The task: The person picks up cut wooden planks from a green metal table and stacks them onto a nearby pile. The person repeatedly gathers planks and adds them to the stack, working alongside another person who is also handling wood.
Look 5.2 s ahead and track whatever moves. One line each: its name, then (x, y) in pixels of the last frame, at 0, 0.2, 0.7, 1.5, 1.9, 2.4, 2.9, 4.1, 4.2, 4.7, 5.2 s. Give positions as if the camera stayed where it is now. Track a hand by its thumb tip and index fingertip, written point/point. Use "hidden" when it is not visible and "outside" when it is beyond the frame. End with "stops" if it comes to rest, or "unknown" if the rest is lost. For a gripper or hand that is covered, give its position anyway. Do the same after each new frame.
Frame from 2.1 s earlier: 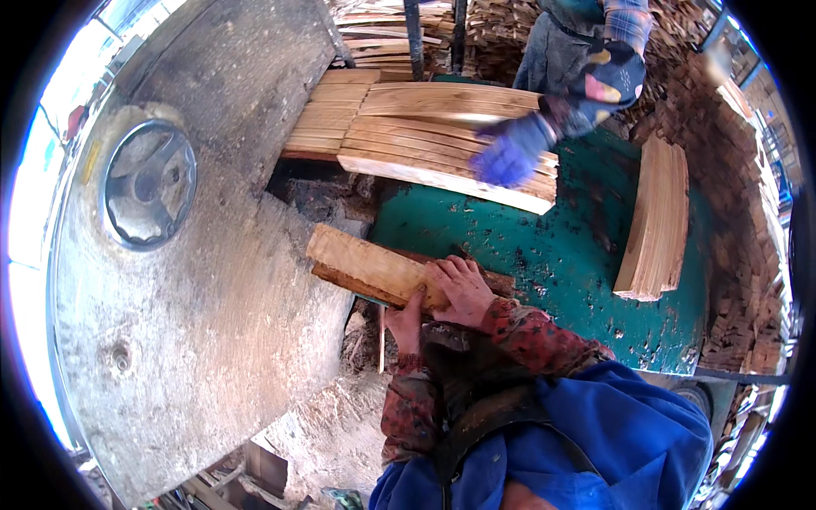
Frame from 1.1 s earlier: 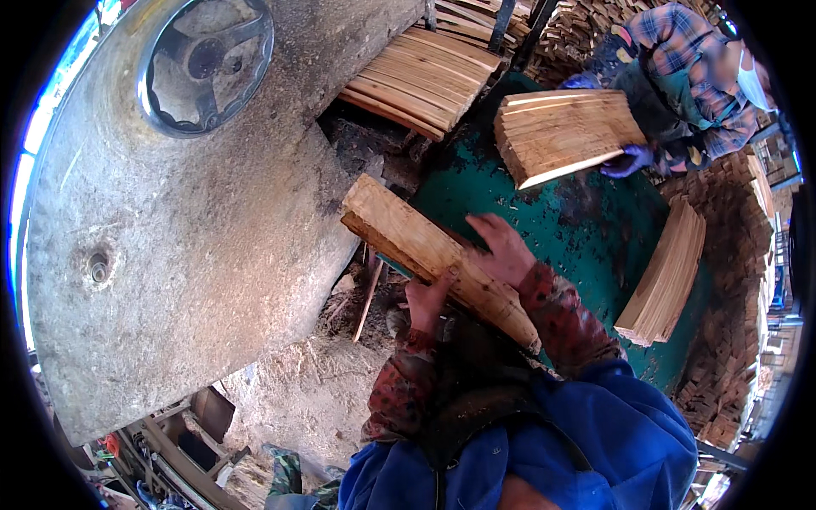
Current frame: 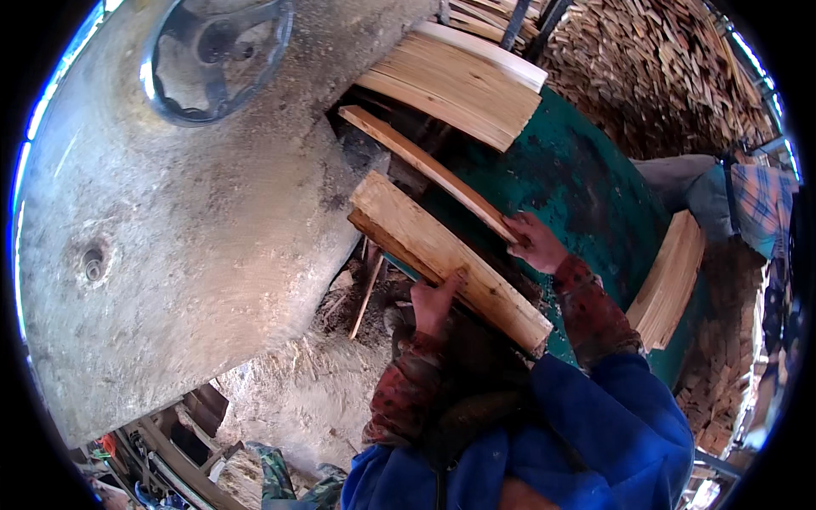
thin orange-brown plank: (431, 168) (459, 209) (475, 235) (470, 229) (474, 231) (484, 236) stops
left hand: (460, 272)/(450, 267) (460, 272)/(447, 265) (455, 271)/(443, 265) (457, 270)/(447, 264) (458, 270)/(445, 264) (449, 271)/(436, 262) (444, 271)/(431, 262) (456, 268)/(441, 260) stops
right hand: (511, 251)/(504, 218) (541, 290)/(533, 260) (523, 275)/(518, 253) (473, 265)/(479, 234) (471, 265)/(478, 236) stops

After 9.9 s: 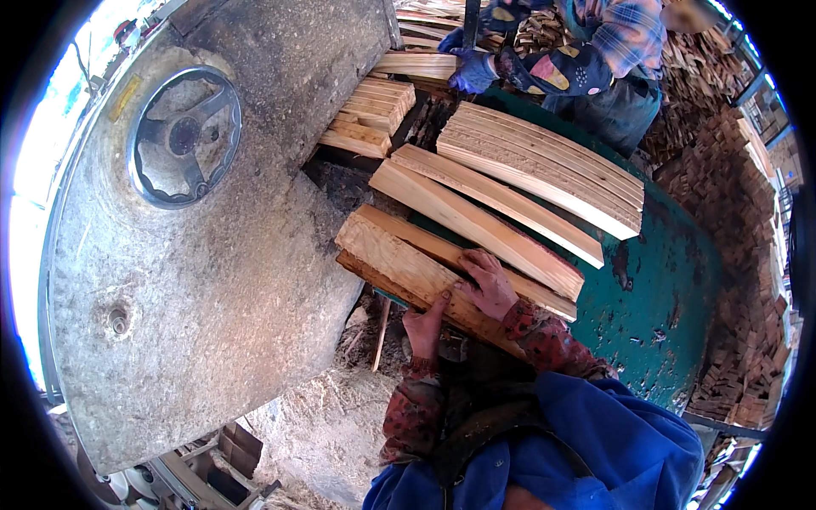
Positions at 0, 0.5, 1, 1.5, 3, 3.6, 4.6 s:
bundle of bark-edged planks: (431, 278) (430, 278) (431, 278) (431, 279) (439, 294) (437, 292) (447, 283)
thin orange-brown plank: (456, 256) (456, 256) (457, 257) (456, 258) (414, 223) hidden hidden
wide pale plank with bark edge: (472, 226) (472, 226) (472, 226) (472, 226) (445, 258) (438, 264) (456, 269)
narrow pale wedge plank: (502, 232) (502, 232) (502, 232) (502, 232) (502, 232) (502, 232) (467, 224)
right hand: (459, 286)/(462, 259) (458, 287)/(462, 261) (458, 286)/(462, 261) (458, 287)/(461, 259) (505, 290)/(511, 257) (499, 298)/(495, 278) (509, 259)/(515, 236)

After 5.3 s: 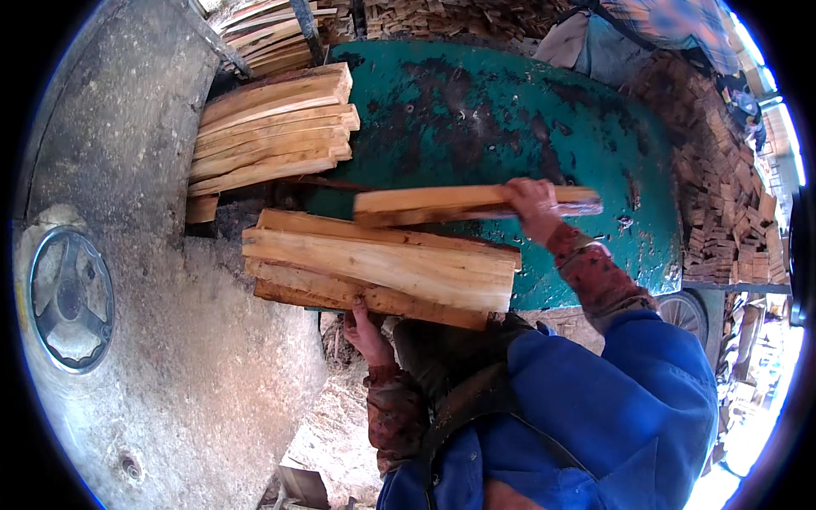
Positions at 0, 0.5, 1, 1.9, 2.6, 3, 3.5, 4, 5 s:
bundle of bark-edged planks: (380, 274) (375, 270) (367, 267) (366, 275) (350, 277) (359, 270) (353, 269) (351, 262) (363, 263)
wide pale plank with bark edge: (385, 264) (378, 255) (369, 251) (373, 265) hidden hidden hidden hidden hidden
narrow pale wedge plank: (474, 203) (432, 281) (432, 281) (432, 281) (432, 281) (432, 281) hidden hidden hidden
broad tan slab: (265, 173) (265, 173) (295, 164) (344, 239) (342, 257) (360, 239) (348, 244) (356, 237) (378, 242)
reddish-brown bark slab: (201, 208) (201, 208) (201, 208) (201, 208) (201, 208) (201, 208) (226, 199) (220, 198) (262, 190)
left hand: (355, 299)/(356, 290) (365, 296)/(363, 290) (373, 291)/(369, 282) (372, 295)/(368, 289) (380, 293)/(373, 284) (377, 288)/(367, 282) stops
right hand: (520, 210)/(502, 188) (435, 222)/(431, 195) (321, 172)/(300, 154) (445, 251)/(440, 236) (430, 307)/(419, 289) (277, 239)/(264, 223) (254, 209)/(229, 189) (245, 196)/(236, 189) (315, 179)/(312, 170)

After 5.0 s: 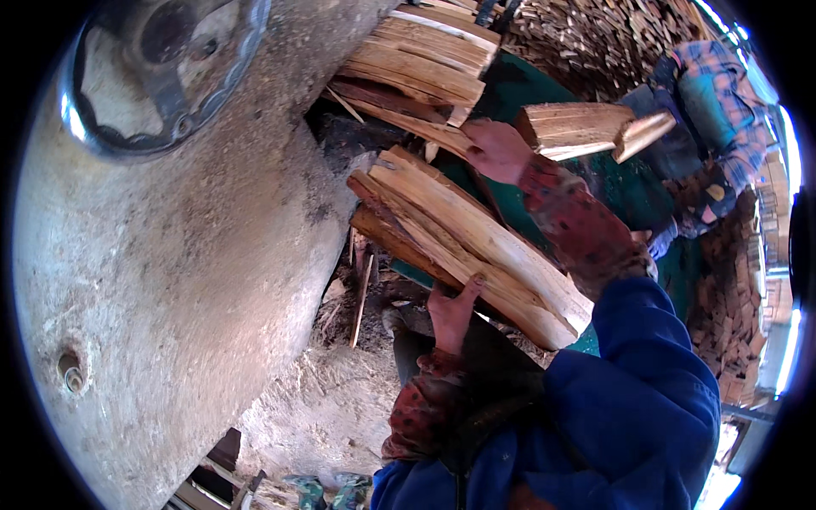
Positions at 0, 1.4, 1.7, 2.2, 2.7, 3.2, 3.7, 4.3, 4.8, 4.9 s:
bundle of bark-edged planks: (465, 249) (470, 266) (468, 262) (466, 256) (478, 274) (462, 303) (457, 331) (511, 382) (582, 418) (583, 426)
narrow pale wedge plank: hidden (618, 263) (579, 224) (558, 244) hidden hidden hidden hidden hidden hidden
reddish-brown bark slab: (414, 127) (490, 247) (491, 243) (492, 240) (508, 266) hidden hidden hidden hidden hidden
left hand: (478, 276)/(461, 267) (450, 277)/(437, 273) (453, 277)/(442, 274) (447, 278)/(441, 278) (456, 289)/(447, 283) (428, 315)/(443, 298) (429, 326)/(443, 321) (497, 394)/(490, 373) (580, 417)/(571, 412) (582, 420)/(571, 416)
right hand: (470, 150)/(468, 141) (623, 315)/(630, 289) (580, 274)/(578, 240) (515, 210)/(526, 226) (522, 268)/(518, 265) (505, 324)/(505, 304) (490, 356)/(489, 338) (528, 416)/(523, 393) (579, 460)/(578, 444) (579, 465)/(577, 454)

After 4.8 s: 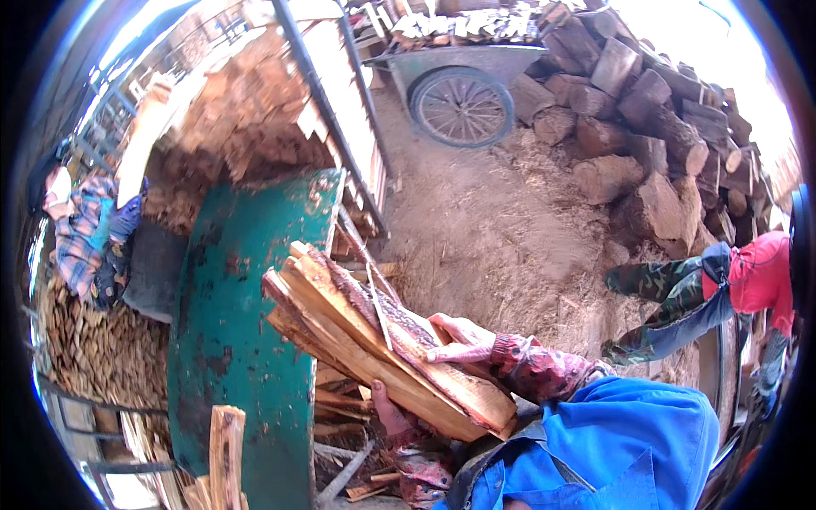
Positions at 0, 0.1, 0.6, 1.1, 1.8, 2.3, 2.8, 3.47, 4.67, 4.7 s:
bundle of bark-edged planks: (386, 347) (403, 323) (470, 207) (475, 142) (475, 74) (465, 49) (441, 19) (424, 11) hidden hidden
left hand: (370, 383)/(385, 364) (383, 357)/(397, 343) (455, 223)/(458, 223) (461, 148)/(465, 154) (467, 65)/(470, 74) (460, 38)/(463, 48) (430, 7)/(430, 16) (400, 20)/(392, 21) (455, 123)/(460, 127) (455, 126)/(459, 130)
right hand: (427, 359)/(425, 326) (444, 338)/(444, 307) (511, 211)/(507, 200) (506, 137)/(505, 138) (494, 66)/(496, 73) (483, 42)/(483, 49) (454, 13)/(451, 19) (437, 33)/(441, 31) (443, 70)/(439, 68) (442, 77)/(438, 75)

